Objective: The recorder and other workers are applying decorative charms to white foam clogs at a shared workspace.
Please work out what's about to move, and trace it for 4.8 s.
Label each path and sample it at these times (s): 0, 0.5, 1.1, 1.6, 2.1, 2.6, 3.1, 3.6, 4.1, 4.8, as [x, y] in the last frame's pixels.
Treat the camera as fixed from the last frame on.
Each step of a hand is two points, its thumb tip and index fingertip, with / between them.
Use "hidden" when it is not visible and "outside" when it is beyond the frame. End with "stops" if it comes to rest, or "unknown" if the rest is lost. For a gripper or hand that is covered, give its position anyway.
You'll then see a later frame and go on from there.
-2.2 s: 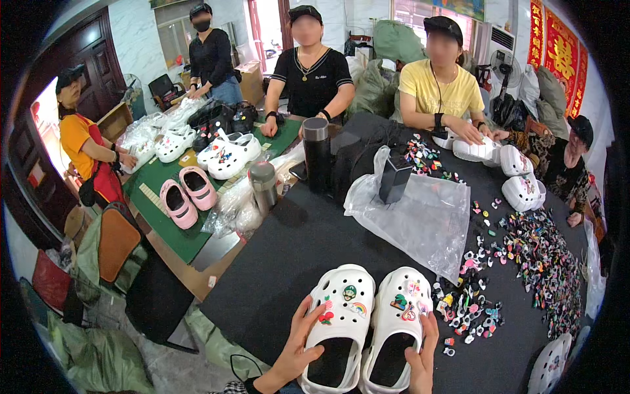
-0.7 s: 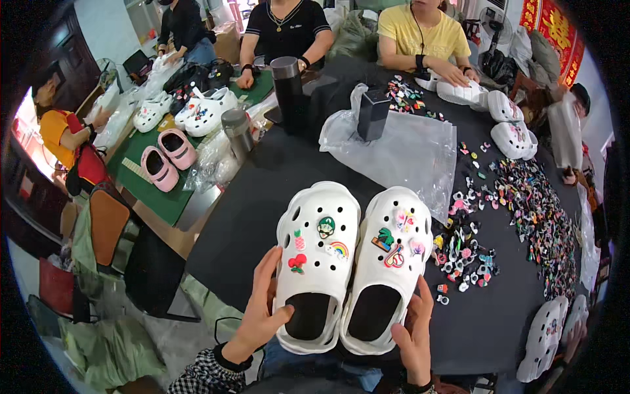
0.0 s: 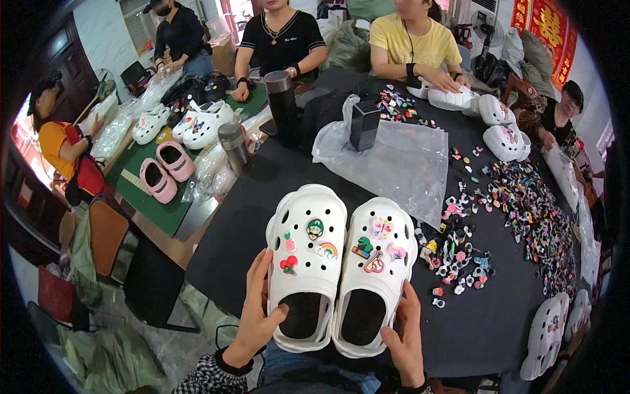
white clog with Luigi, rainbow and cherry charms: [305, 266] [309, 269] [310, 267] [311, 269] [308, 267] [309, 269] [309, 270] [312, 262] [318, 272] [323, 262]
left hand: [285, 310]/[270, 253] [289, 308]/[274, 254] [293, 295]/[283, 253] stops
right hand: [382, 328]/[408, 283] [384, 328]/[406, 285] [390, 315]/[402, 281] [396, 315]/[403, 283] [394, 314]/[403, 283] [396, 314]/[403, 283] [373, 343]/[392, 305] [320, 340]/[325, 324] [327, 351]/[319, 344] [327, 342]/[325, 332]

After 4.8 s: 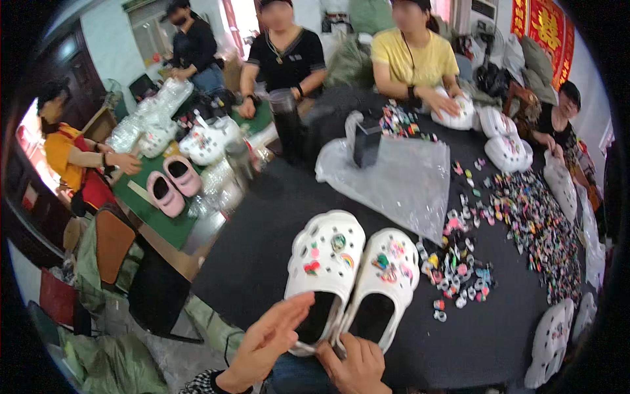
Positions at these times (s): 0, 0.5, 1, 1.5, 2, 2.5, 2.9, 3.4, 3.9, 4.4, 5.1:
left hand: [300, 336]/[302, 298] [288, 300]/[305, 267] [301, 289]/[314, 262] [309, 319]/[327, 290] [319, 284]/[330, 277] [315, 286]/[329, 281] [324, 284]/[328, 286] [330, 283]/[331, 282] [330, 284]/[336, 280] [331, 282]/[337, 274] [324, 288]/[333, 284]

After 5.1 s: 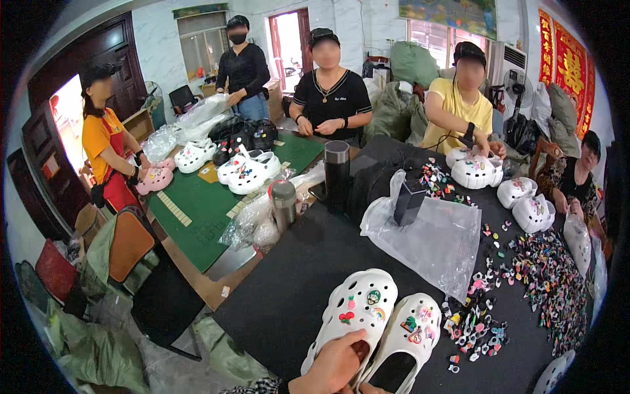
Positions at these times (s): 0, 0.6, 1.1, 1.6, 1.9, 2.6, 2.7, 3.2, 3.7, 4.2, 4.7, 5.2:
small green and white charm: [454, 368] [454, 368] [454, 368] [454, 368] [454, 368] [454, 368] [454, 368] [456, 367] [456, 352] [449, 346] [385, 334] [357, 319]
left hand: [357, 335]/[366, 333] [365, 337]/[370, 330] [363, 341]/[367, 334] [363, 337]/[366, 324] [359, 337]/[362, 325] [352, 323]/[362, 311] [348, 323]/[357, 312] [350, 321]/[357, 311] [354, 323]/[359, 310] [355, 329]/[359, 314] [351, 333]/[355, 322] [359, 333]/[362, 333]
right hand: outside/[351, 383] outside/[351, 383] outside/[351, 383] outside/[348, 386] outside/[343, 387] outside [434, 392]/[440, 383] [453, 369]/[460, 363] [459, 352]/[452, 347] [452, 348]/[448, 340] [391, 339]/[386, 330] [369, 320]/[368, 314]

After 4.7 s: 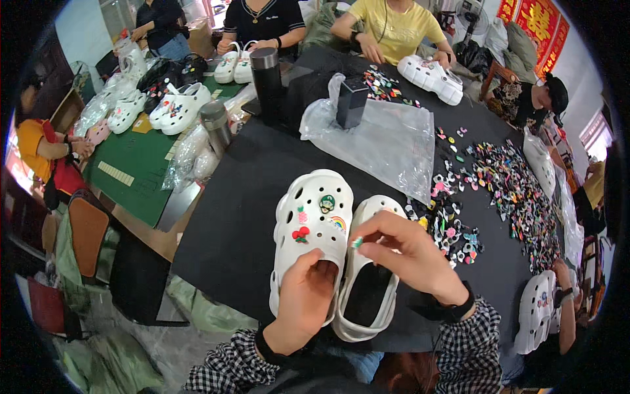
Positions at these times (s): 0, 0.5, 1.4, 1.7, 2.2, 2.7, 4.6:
white clog with Luigi, rainbow and cherry charms: [312, 241] [318, 240] [317, 227] [319, 224] [329, 228] [323, 234] [318, 235]
small green and white charm: [356, 243] [324, 233] [326, 237] hidden hidden hidden hidden
left hand: [318, 249]/[320, 236] [328, 249]/[331, 249] [315, 249]/[329, 244] [316, 251]/[329, 249] [330, 266]/[343, 261] [332, 270]/[341, 258] [322, 264]/[335, 261]
right hand: [365, 250]/[357, 239] [335, 232]/[332, 225] [336, 264]/[330, 229] [340, 256]/[332, 229] [336, 242]/[338, 239] [332, 238]/[335, 234] [325, 236]/[332, 236]

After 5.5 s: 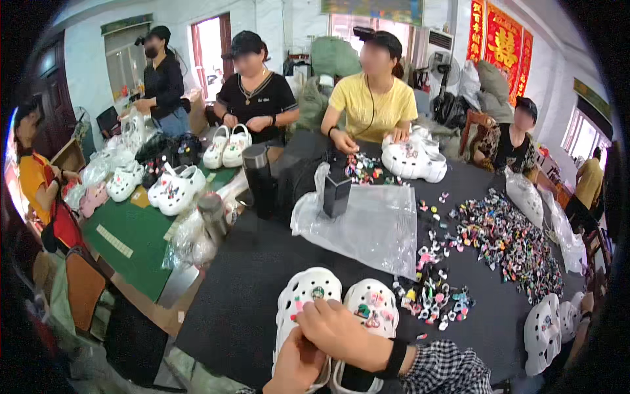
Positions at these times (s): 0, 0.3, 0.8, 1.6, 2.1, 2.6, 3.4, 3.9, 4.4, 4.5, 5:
left hand: [303, 330]/[312, 325] [317, 339]/[320, 325] [329, 325]/[329, 317] [325, 317]/[333, 315] [324, 323]/[327, 327] [321, 323]/[328, 321] [321, 333]/[321, 325] [320, 332]/[320, 323] [315, 333]/[322, 329] [314, 334]/[323, 329] [309, 330]/[316, 327]
right hand: [309, 327]/[311, 323] [310, 328]/[311, 321] [326, 318]/[327, 314] [322, 316]/[318, 311] [320, 320]/[318, 314] [318, 321]/[316, 315] [317, 315]/[317, 309] [320, 317]/[319, 313] [323, 327]/[323, 322] [320, 328]/[321, 324] [316, 329]/[317, 325]

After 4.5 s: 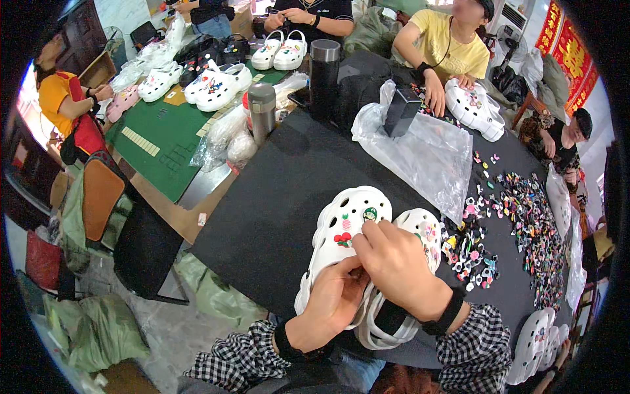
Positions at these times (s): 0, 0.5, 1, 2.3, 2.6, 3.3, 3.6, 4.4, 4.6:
left hand: [355, 259]/[365, 255] [350, 253]/[359, 251] [339, 247]/[355, 243] [337, 254]/[353, 245] [342, 252]/[356, 245] [341, 249]/[355, 244] [344, 255]/[355, 251] [356, 254]/[364, 251] [363, 252]/[370, 247]

